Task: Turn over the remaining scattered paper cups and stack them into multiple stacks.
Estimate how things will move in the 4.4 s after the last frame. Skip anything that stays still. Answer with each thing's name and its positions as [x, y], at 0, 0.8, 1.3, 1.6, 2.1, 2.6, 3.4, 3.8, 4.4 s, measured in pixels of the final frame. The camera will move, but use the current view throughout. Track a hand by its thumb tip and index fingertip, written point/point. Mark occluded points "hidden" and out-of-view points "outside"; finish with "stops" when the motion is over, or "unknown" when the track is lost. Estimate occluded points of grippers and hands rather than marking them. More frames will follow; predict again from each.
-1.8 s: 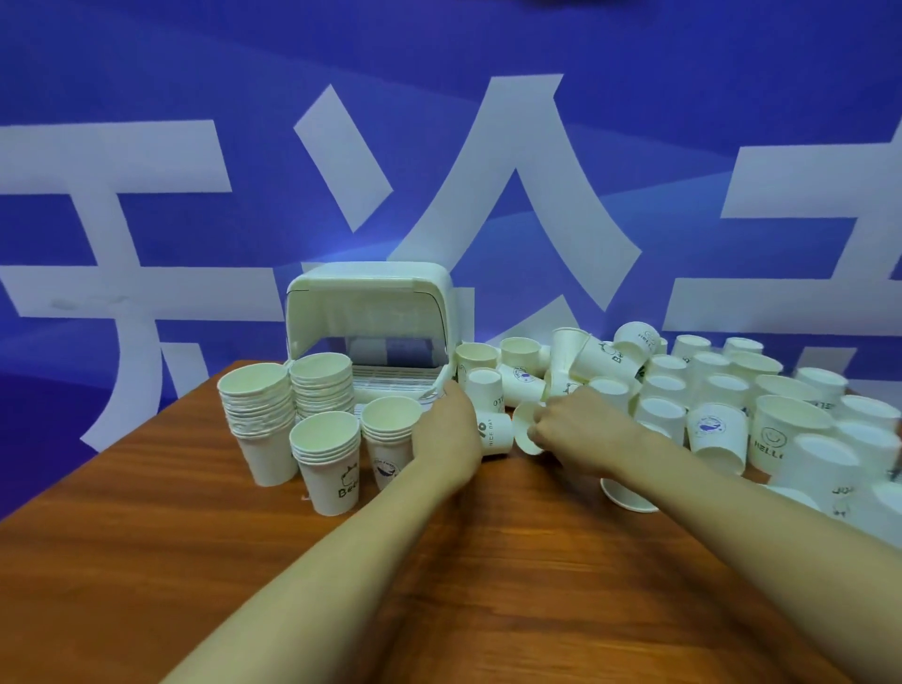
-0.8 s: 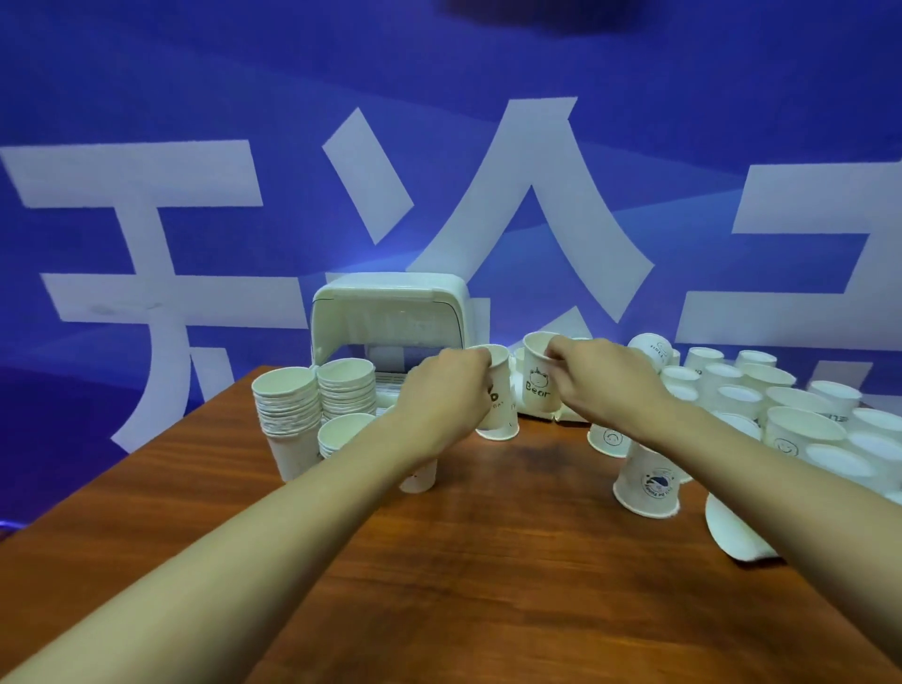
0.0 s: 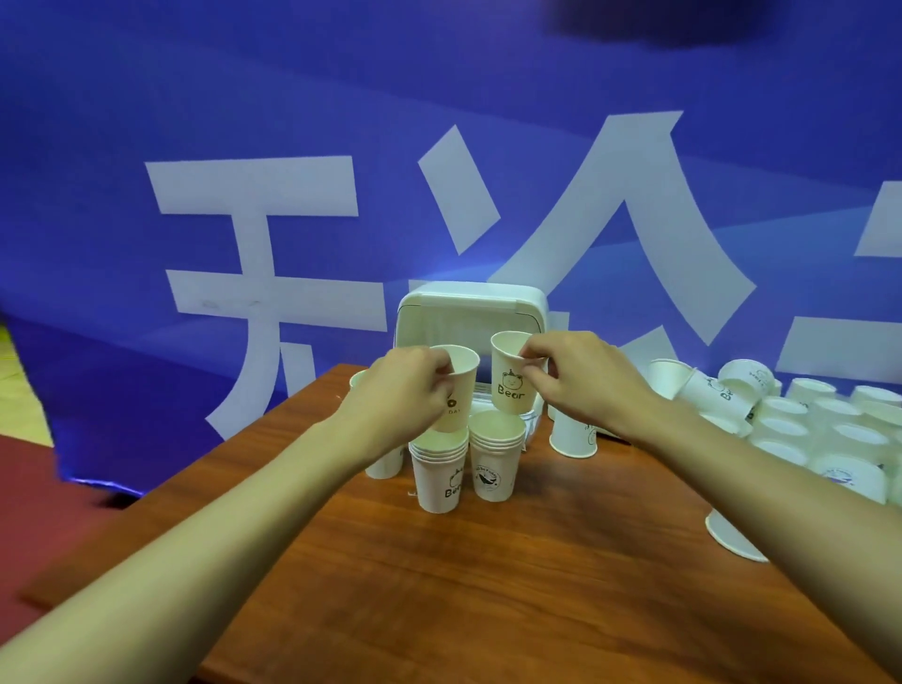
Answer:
white Hello paper cup: [451, 388] [455, 432] [448, 435] [444, 435] stops
white Bear paper cup: [513, 372] [495, 421] [500, 430] [510, 430] stops
white printed paper cup: [780, 487] [780, 487] [780, 487] [780, 487] [821, 498] [716, 512] [640, 486] [628, 483] [635, 472]
white whale-print paper cup: [785, 445] [785, 445] [785, 445] [785, 445] [875, 496] [785, 487] [764, 540] [733, 506] [705, 480]
left hand: [450, 376]/[453, 379] [454, 439]/[444, 456] [427, 449]/[432, 462] [524, 394]/[514, 388] [820, 521]/[779, 454] [748, 533]/[676, 481] [646, 475]/[618, 471] [624, 478]/[603, 471] [635, 457]/[613, 463]
right hand: [525, 362]/[519, 361] [500, 428]/[502, 439] [506, 436]/[507, 445] [571, 409]/[569, 412] [852, 483]/[823, 444] [779, 475]/[770, 440] [725, 495]/[743, 478] [707, 490]/[718, 470] [712, 488]/[721, 490]

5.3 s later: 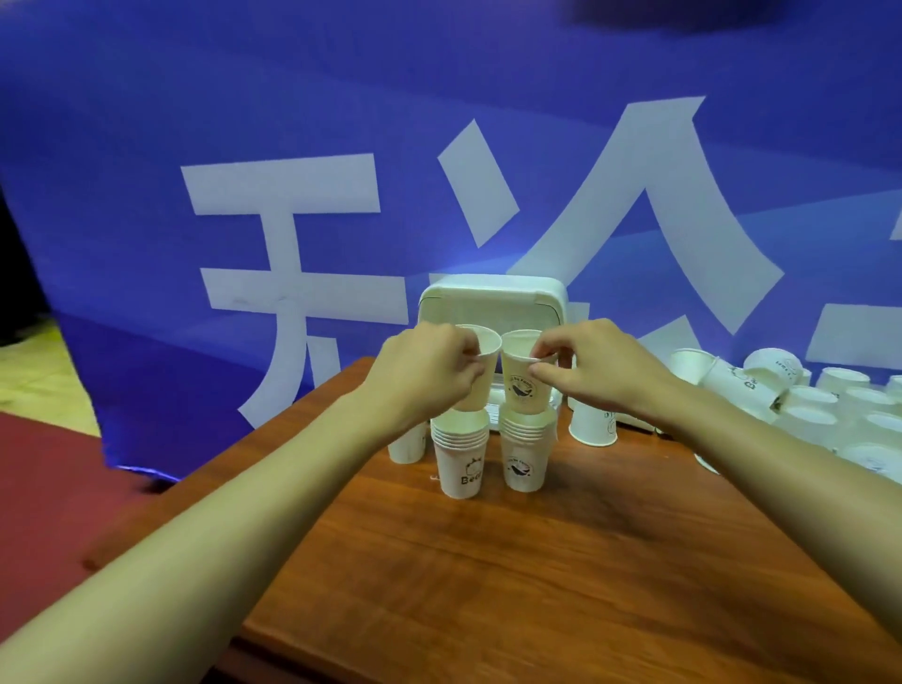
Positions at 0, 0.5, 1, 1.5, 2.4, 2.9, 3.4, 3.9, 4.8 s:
white printed paper cup: [476, 367] [475, 417] [476, 418] [471, 417] [463, 415] [463, 415] [463, 415] hidden hidden
white whale-print paper cup: [526, 371] [516, 413] [518, 415] [521, 414] [526, 411] [526, 411] [526, 411] [526, 411] hidden
white Hello paper cup: [593, 422] [593, 422] [593, 422] [593, 422] [603, 429] [672, 484] [667, 478] [570, 358] [468, 396]
white Hello paper cup: outside outside outside outside [829, 485] [766, 474] [750, 470] [635, 364] [514, 392]
left hand: [480, 357]/[473, 356] [477, 422]/[458, 440] [471, 424]/[460, 449] [574, 363]/[562, 366] [607, 404]/[611, 386] [697, 446]/[669, 403] [705, 459]/[674, 448] [586, 345]/[571, 348] [477, 394]/[462, 403]
right hand: [528, 364]/[528, 364] [521, 416]/[527, 431] [521, 420]/[520, 430] [631, 399]/[622, 403] [792, 486]/[801, 485] [771, 487]/[771, 470] [750, 466]/[747, 464] [645, 361]/[641, 365] [519, 386]/[520, 396]

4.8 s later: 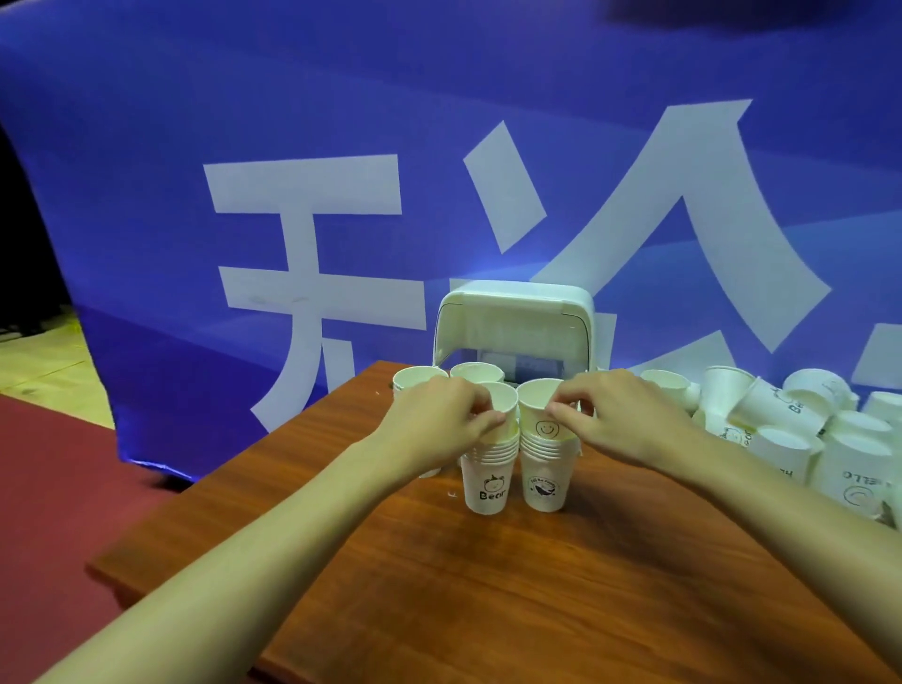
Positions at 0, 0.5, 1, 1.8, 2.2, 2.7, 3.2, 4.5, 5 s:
white Hello paper cup: [493, 412] [498, 429] [493, 428] [485, 426] [485, 426] [485, 426] hidden hidden hidden
white whale-print paper cup: [666, 423] [666, 423] [666, 423] [674, 428] [661, 422] [667, 470] [615, 371] [499, 422] [486, 429]
white Hello paper cup: [778, 454] [778, 454] [778, 454] [800, 468] [811, 530] [783, 501] [673, 387] [543, 418] [551, 422]
left hand: [504, 410]/[486, 418] [501, 435]/[491, 448] [640, 372]/[625, 375] [666, 406]/[640, 387] [661, 395]/[660, 397] [668, 442]/[661, 439] [624, 351]/[611, 349] [481, 427]/[483, 439] [574, 365]/[557, 370]
right hand: [548, 404]/[549, 413] [547, 430]/[544, 442] [689, 386]/[677, 381] [792, 482]/[834, 486] [794, 516]/[763, 453] [793, 502]/[792, 500] [683, 391]/[685, 388] [546, 428]/[542, 441] [622, 357]/[614, 364]

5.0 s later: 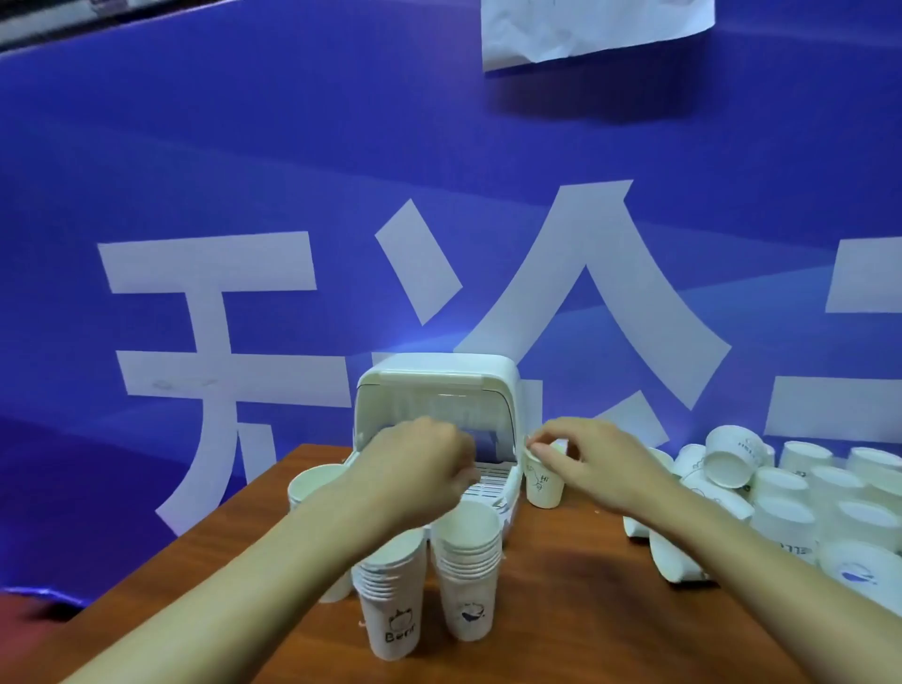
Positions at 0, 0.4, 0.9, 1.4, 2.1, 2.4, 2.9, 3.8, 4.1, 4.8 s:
white printed paper cup: [544, 477] [548, 476] [551, 484] [546, 416] [381, 492] [396, 524] [404, 535] [389, 536] stops
white whale-print paper cup: [594, 464] [594, 465] [587, 466] [586, 419] [461, 465] [460, 499] [458, 526] stops
white Bear paper cup: [638, 523] [638, 523] [638, 523] [638, 523] [638, 523] [638, 523] [638, 523] [638, 523] [663, 512] [589, 497]
left hand: [481, 462]/[465, 467] [547, 444]/[548, 436] [545, 451]/[551, 442] [537, 398]/[533, 401] [371, 473]/[364, 472] [389, 521]/[373, 525] [397, 552]/[392, 554] [600, 488]/[593, 494] [644, 506]/[629, 507] [597, 478]/[596, 479]
right hand: [535, 444]/[530, 450] [609, 446]/[600, 430] [601, 454]/[598, 455] [597, 414]/[585, 414] [477, 457]/[467, 454] [466, 494]/[468, 493] [447, 538]/[443, 543] [691, 562]/[659, 551] [748, 621]/[728, 598] [687, 538]/[683, 537]

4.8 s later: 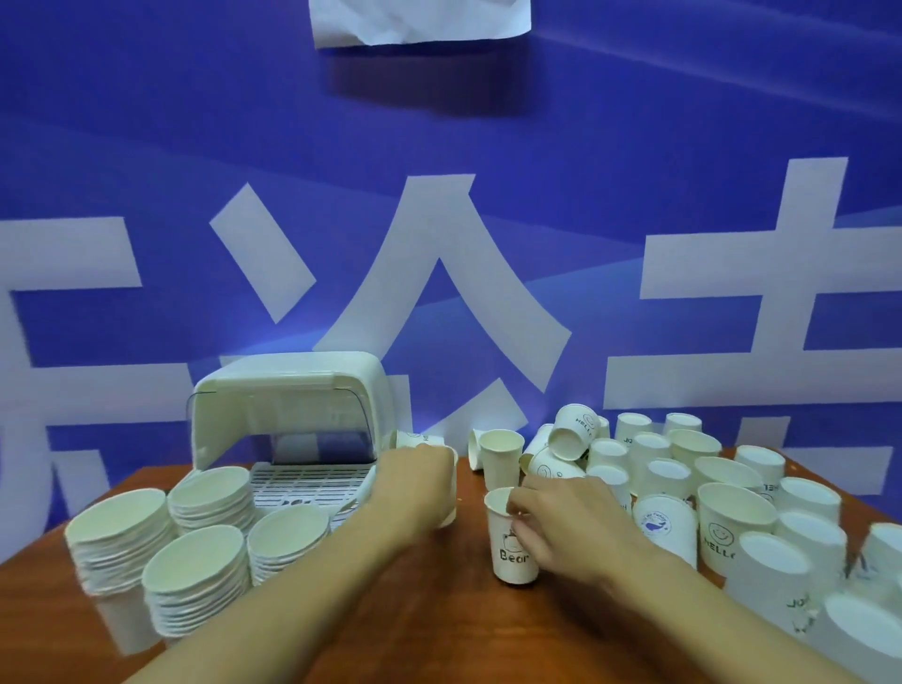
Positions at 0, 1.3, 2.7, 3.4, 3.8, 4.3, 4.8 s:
white Bear paper cup: [441, 487] [176, 511] [196, 558] stops
white Bear paper cup: [513, 536] [273, 485] [284, 524] stops
white printed paper cup: [500, 458] [500, 458] [500, 458] [505, 458] [474, 511] [453, 548] [414, 490]
white Hello paper cup: [607, 485] [607, 485] [607, 485] [602, 509] [567, 549] [567, 551] [471, 473]
left hand: [442, 467]/[443, 468] [162, 490]/[155, 497] [300, 473]/[275, 491] [512, 460]/[510, 449] [481, 484]/[470, 491] [449, 534]/[441, 531] [408, 476]/[394, 478]
right hand: [512, 514]/[514, 513] [279, 476]/[284, 468] [392, 484]/[388, 480] [597, 487]/[605, 481] [536, 546]/[547, 499] [548, 532]/[555, 502] [482, 469]/[479, 467]

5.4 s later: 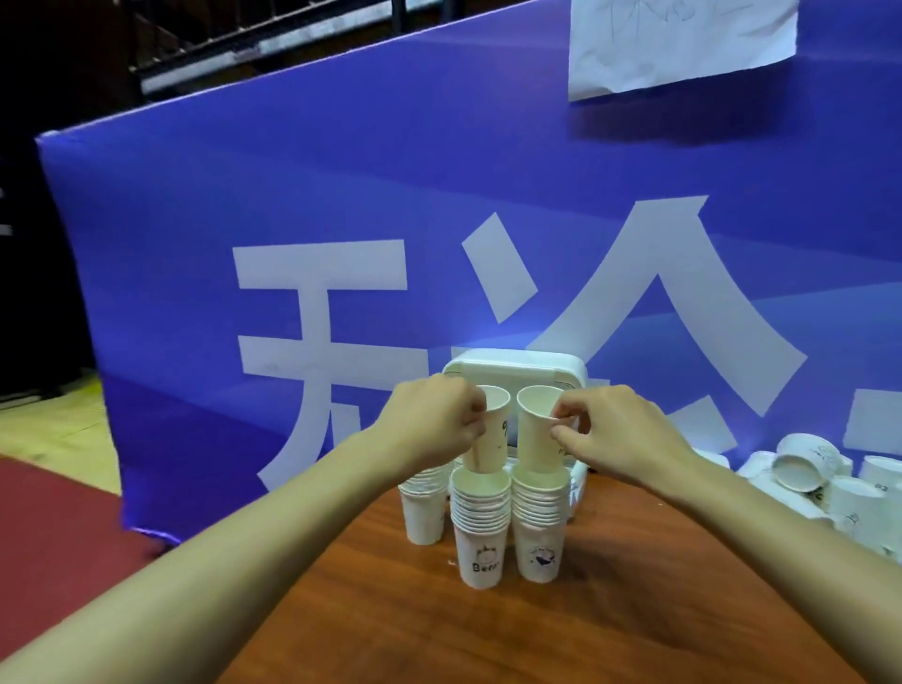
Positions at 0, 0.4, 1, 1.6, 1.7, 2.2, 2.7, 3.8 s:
white printed paper cup: [486, 429] [487, 475] [491, 481] [480, 477] stops
white Hello paper cup: [541, 427] [535, 456] [536, 474] stops
white Hello paper cup: [783, 504] [783, 504] [783, 504] [783, 504] [783, 504] [796, 507] [707, 509] [492, 428]
white whale-print paper cup: outside outside outside outside outside outside [862, 562] [569, 418]
left hand: [484, 415]/[476, 415] [489, 479]/[470, 493] [492, 491]/[478, 505] [711, 478]/[683, 479] [761, 506]/[738, 505] [846, 523]/[763, 484] [737, 541]/[694, 475] [501, 401]/[496, 403]
right hand: [556, 422]/[552, 420] [536, 450]/[544, 455] [533, 482]/[538, 498] [796, 505]/[790, 499] [878, 535]/[887, 529] [863, 552]/[887, 538] [830, 530]/[840, 530] [571, 412]/[576, 412]

